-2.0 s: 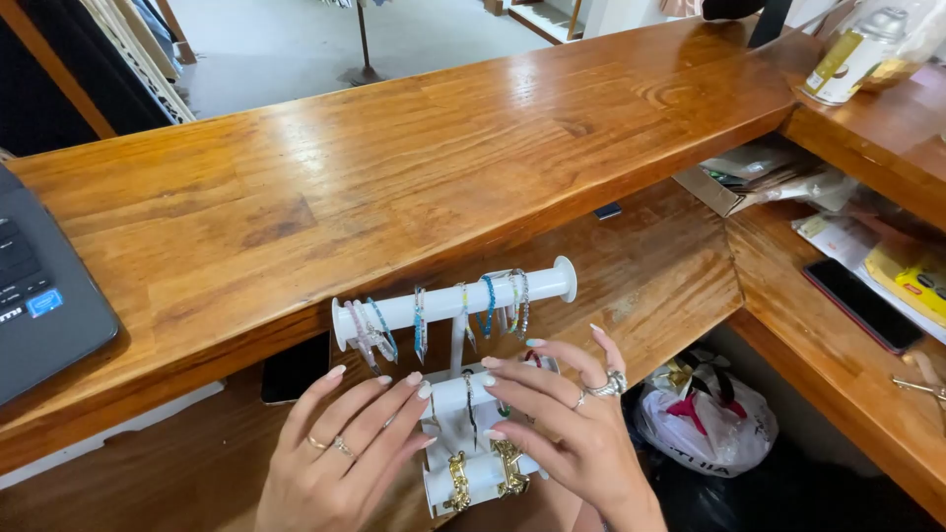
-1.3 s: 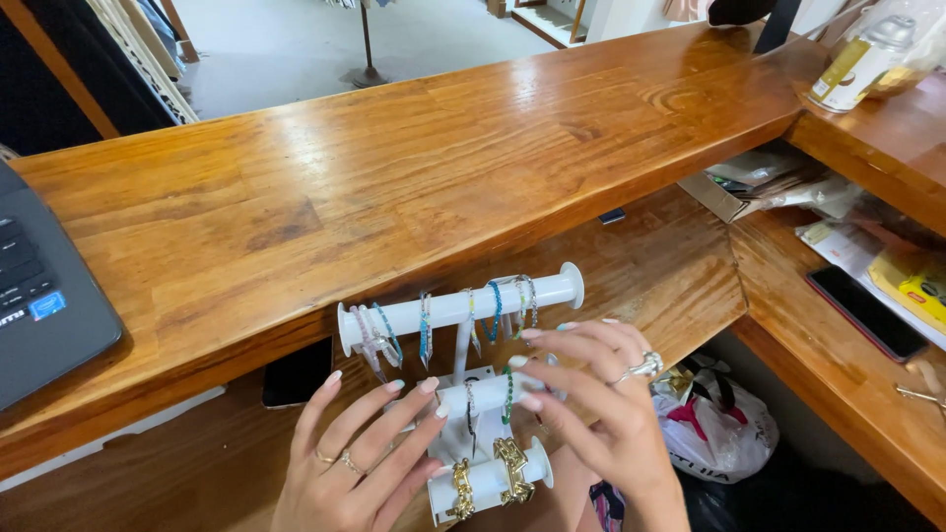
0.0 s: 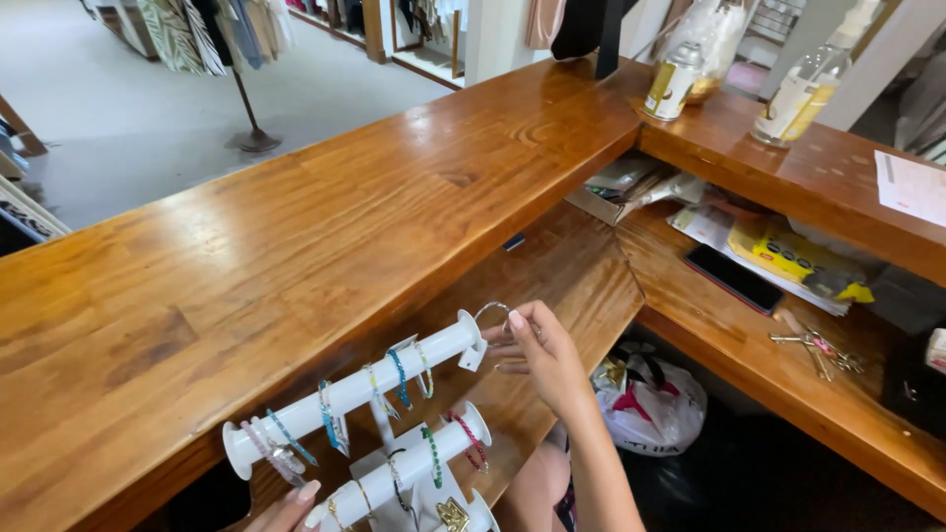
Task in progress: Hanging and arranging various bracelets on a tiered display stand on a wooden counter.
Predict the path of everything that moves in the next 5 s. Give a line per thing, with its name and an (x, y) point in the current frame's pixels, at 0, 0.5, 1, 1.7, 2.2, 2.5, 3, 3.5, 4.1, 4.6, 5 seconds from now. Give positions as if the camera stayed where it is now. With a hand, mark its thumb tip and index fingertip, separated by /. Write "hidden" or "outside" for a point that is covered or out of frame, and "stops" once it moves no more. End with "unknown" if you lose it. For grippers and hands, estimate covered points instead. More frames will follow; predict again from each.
silver beaded bracelet: (492, 321) (496, 344) hidden hidden (462, 380) stops
cream beaded bracelet: (424, 368) (424, 368) (417, 369) (470, 327) (485, 353) (476, 350) (476, 350) (476, 350) (476, 350) (476, 350) hidden
bright blue beaded bracelet: (401, 377) (401, 377) (401, 377) (401, 377) (401, 377) (401, 377) (392, 355) (466, 318) (487, 366) (472, 375) (472, 375)
thin yellow beaded bracelet: (375, 386) (375, 386) (375, 386) (375, 386) (375, 386) (375, 386) (375, 386) (375, 386) (375, 386) (375, 386) (406, 357)
left hand: (310, 511)/(309, 482) (309, 521)/(309, 484) (325, 524)/(316, 485) (323, 528)/(322, 482) (322, 527)/(329, 503) (318, 531)/(316, 483) outside/(319, 514) outside/(318, 508) outside/(328, 500) outside/(310, 518) outside/(321, 508)
right hand: (515, 313)/(505, 332) (509, 333)/(508, 339) (415, 363)/(416, 339) (493, 298)/(480, 310) (474, 352)/(469, 363) (499, 327)/(495, 317) (398, 350)/(402, 356) (478, 305)/(473, 326) (484, 334)/(476, 344) (468, 328)/(464, 311) (398, 349)/(408, 357)

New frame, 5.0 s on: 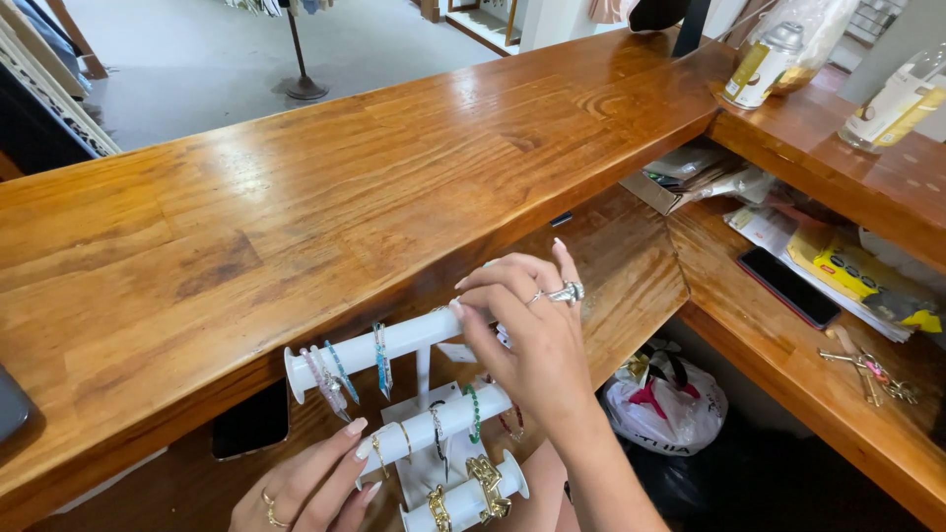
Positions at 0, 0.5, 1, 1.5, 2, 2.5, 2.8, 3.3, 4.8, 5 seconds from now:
thin yellow beaded bracelet: (461, 313) (515, 291) (524, 322) hidden hidden hidden hidden hidden hidden hidden
pale pink beaded bracelet: (319, 380) (319, 380) (319, 380) (319, 380) (314, 396) (271, 390) (262, 423) (441, 366) (504, 354) hidden
clear beaded bracelet: (328, 375) (328, 375) (328, 375) (328, 375) (328, 375) (328, 375) (328, 375) (320, 393) (263, 385) (271, 413)
left hand: (367, 476)/(364, 447) (369, 481)/(364, 446) (366, 475)/(362, 446) (375, 504)/(351, 457) (344, 436)/(323, 428) (257, 423)/(261, 430) (239, 456)/(235, 447) (321, 450)/(291, 416) (254, 394)/(250, 389) (261, 430)/(249, 435)
right hand: (458, 303)/(467, 313) (542, 271)/(538, 284) (531, 308)/(524, 298) (502, 307)/(480, 292) (500, 306)/(476, 296) (502, 304)/(477, 296) (519, 344)/(507, 309) (460, 348)/(446, 343) (536, 311)/(528, 295) (445, 390)/(441, 343)

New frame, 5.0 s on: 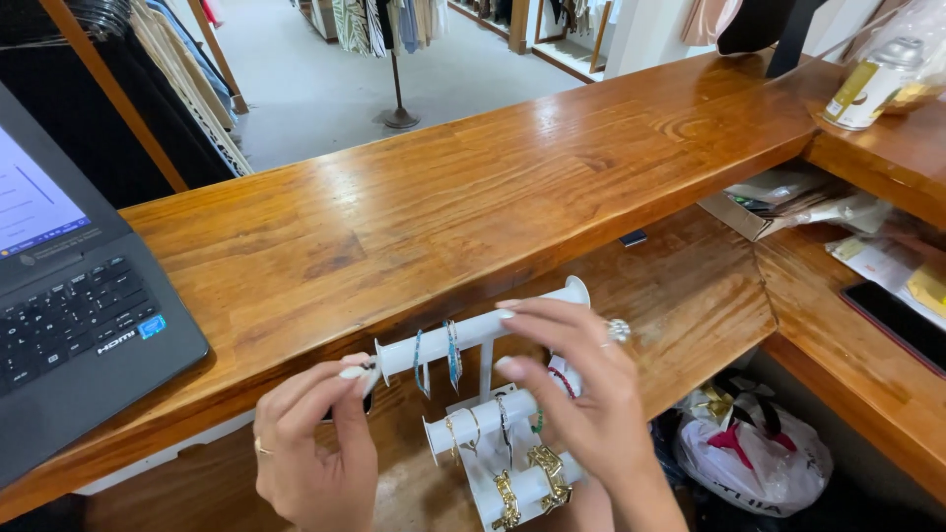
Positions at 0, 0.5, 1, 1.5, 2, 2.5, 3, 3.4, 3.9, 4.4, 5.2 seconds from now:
clear beaded bracelet: (365, 372) (578, 325) (580, 340) hidden hidden hidden hidden hidden hidden hidden hidden
thin teal beaded bracelet: (420, 361) (418, 356) (408, 351) (371, 356) (476, 418) (618, 328) (598, 339) hidden hidden hidden hidden
turquoise and silver bracelet: (452, 353) (452, 353) (452, 353) (452, 353) (452, 353) (452, 353) (447, 351) (441, 349) (365, 354) (497, 415) hidden
thin silver bracelet: (458, 350) (458, 350) (458, 350) (458, 350) (458, 350) (458, 350) (458, 350) (458, 350) (458, 350) (458, 350) (438, 344)
left hand: (361, 374)/(354, 376) (433, 377)/(408, 357) (407, 351)/(403, 355) (349, 351)/(348, 359) (464, 418)/(457, 400) (472, 383)/(433, 348) (441, 351)/(442, 344) (435, 346)/(434, 347) (351, 359)/(347, 365) (454, 397)/(464, 389) (440, 341)/(438, 345)
right hand: (504, 363)/(504, 323) (593, 320)/(588, 302) (589, 325)/(593, 313) (612, 316)/(606, 308) (480, 433)/(474, 370) (620, 312)/(613, 302) (615, 314)/(614, 307) (610, 317)/(605, 310) (615, 317)/(610, 311) (502, 415)/(500, 372) (616, 316)/(621, 308)

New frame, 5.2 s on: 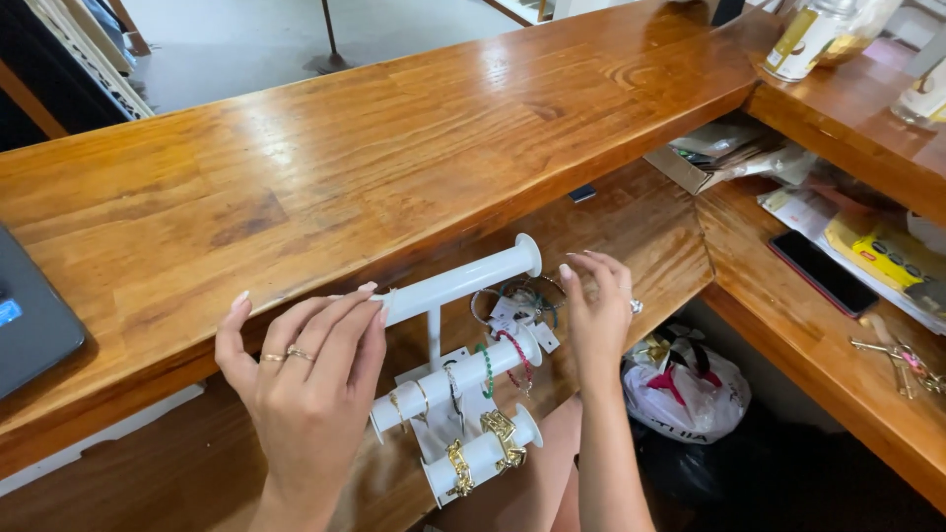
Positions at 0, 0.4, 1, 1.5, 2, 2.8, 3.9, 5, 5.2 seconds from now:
thin silver bracelet: (375, 307) (294, 325) (495, 334) (541, 296) hidden hidden hidden hidden hidden
red beaded bracelet: (514, 358) (514, 358) (514, 358) (514, 358) (526, 352) (530, 309) (530, 299) hidden hidden
green beaded bracelet: (486, 371) (486, 371) (486, 371) (486, 371) hidden hidden (493, 349) hidden hidden
thin black bracelet: (452, 389) (452, 389) (452, 389) (452, 389) (452, 389) (452, 389) (452, 389) (459, 368) (502, 348)
left hand: (376, 304)/(373, 309) (277, 310)/(280, 323) (400, 369)/(386, 341) (397, 392)/(398, 379) (498, 391)/(480, 353) (497, 375)/(496, 351) (455, 415)/(432, 366) (413, 397)/(444, 371) (419, 412)/(420, 379)
right hand: (564, 270)/(569, 262) (580, 266)/(577, 260) (513, 324)/(504, 309) (546, 289)/(548, 274) (505, 362)/(504, 336) (526, 315)/(530, 302) (506, 360)/(505, 349) (459, 391)/(467, 368) (493, 351)/(497, 355)

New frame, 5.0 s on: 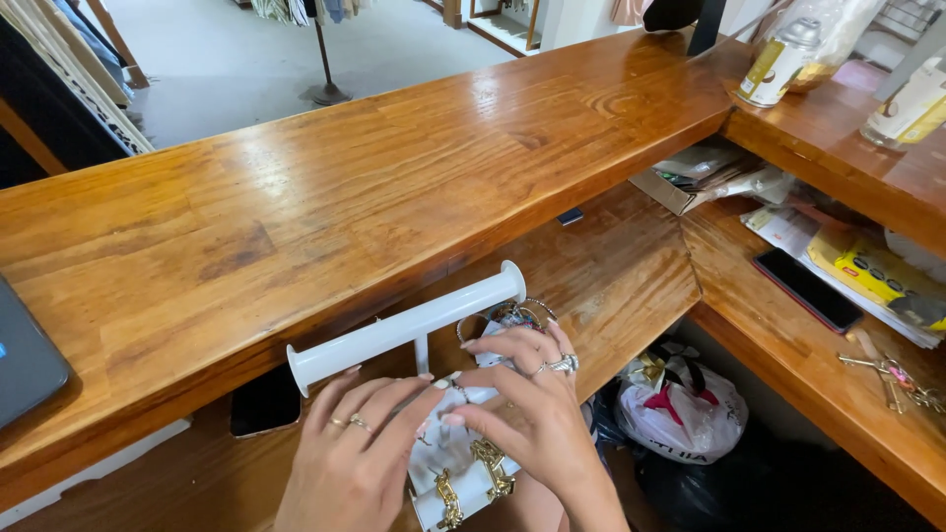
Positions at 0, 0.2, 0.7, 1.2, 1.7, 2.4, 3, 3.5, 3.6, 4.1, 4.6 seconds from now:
thin black bracelet: (451, 392) (493, 371) (514, 336) hidden hidden hidden hidden hidden hidden hidden hidden
thin gold bracelet: (417, 426) (417, 426) (417, 426) (417, 426) (417, 426) (418, 419) (528, 367) (536, 371) (533, 377) hidden hidden
thin gold bracelet: hidden hidden hidden (389, 440) (379, 434) (336, 442) (413, 415) (391, 429) (386, 431) (363, 446) (395, 460)
left hand: (407, 421)/(438, 395) (413, 436)/(414, 403) (414, 443)/(413, 406) (410, 453)/(390, 405) (371, 426)/(376, 426) (339, 445)/(333, 440) (409, 436)/(403, 408) (425, 428)/(424, 398) (430, 426)/(424, 403) (357, 426)/(365, 414) (384, 438)/(397, 417)
right hand: (453, 414)/(461, 390) (486, 373)/(490, 377) (511, 327)/(511, 331) (444, 412)/(443, 403) (463, 405)/(457, 407) (435, 428)/(422, 414) (544, 367)/(538, 367) (547, 359)/(543, 365) (554, 356)/(551, 362) (575, 335)/(568, 334) (403, 490)/(405, 462)

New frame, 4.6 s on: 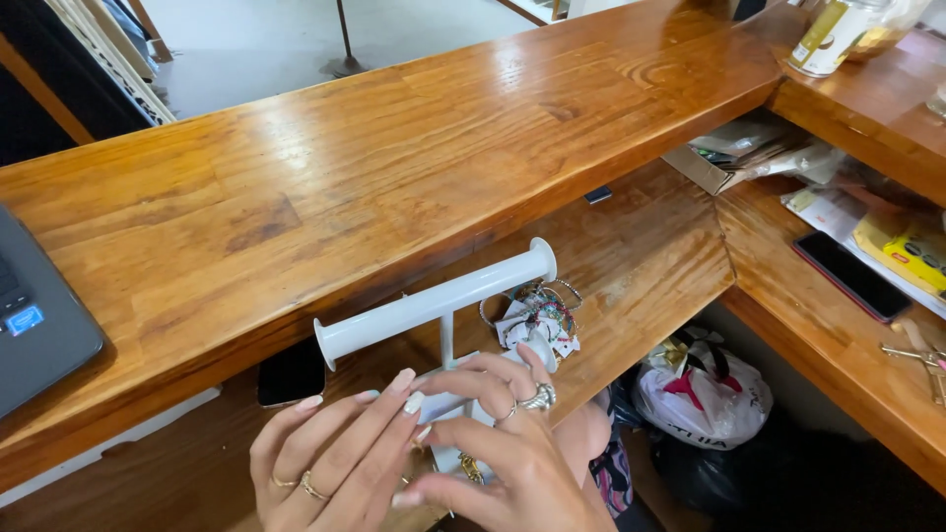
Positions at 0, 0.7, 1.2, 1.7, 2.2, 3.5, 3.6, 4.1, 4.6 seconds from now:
white three-tier display stand: (451, 384) (451, 384) (451, 384) (451, 384) (435, 362) stops
thin gold bracelet: (412, 451) (572, 361) hidden hidden hidden hidden hidden hidden hidden
wide gold link bracelet: (513, 452) (513, 452) (513, 452) (497, 426) (492, 413) (588, 335) stops
chunky gold chain bracelet: (470, 467) (470, 467) (466, 486) (462, 469) (457, 453) (398, 484) (377, 510) (531, 431) (613, 337)
left hand: (401, 428)/(415, 407) (411, 449)/(419, 438) (487, 504)/(476, 448) (468, 431)/(462, 412) (473, 478)/(456, 421) (391, 509)/(382, 508) (384, 513)/(375, 509) (535, 430)/(529, 414) (494, 385)/(495, 375)
right hand: (420, 481)/(422, 452) (581, 340)/(578, 352) (575, 406)/(554, 358) (529, 398)/(503, 412) (495, 444)/(500, 395) (621, 321)/(610, 333) (627, 311)/(620, 320) (626, 326)/(621, 300) (617, 318)/(610, 306)

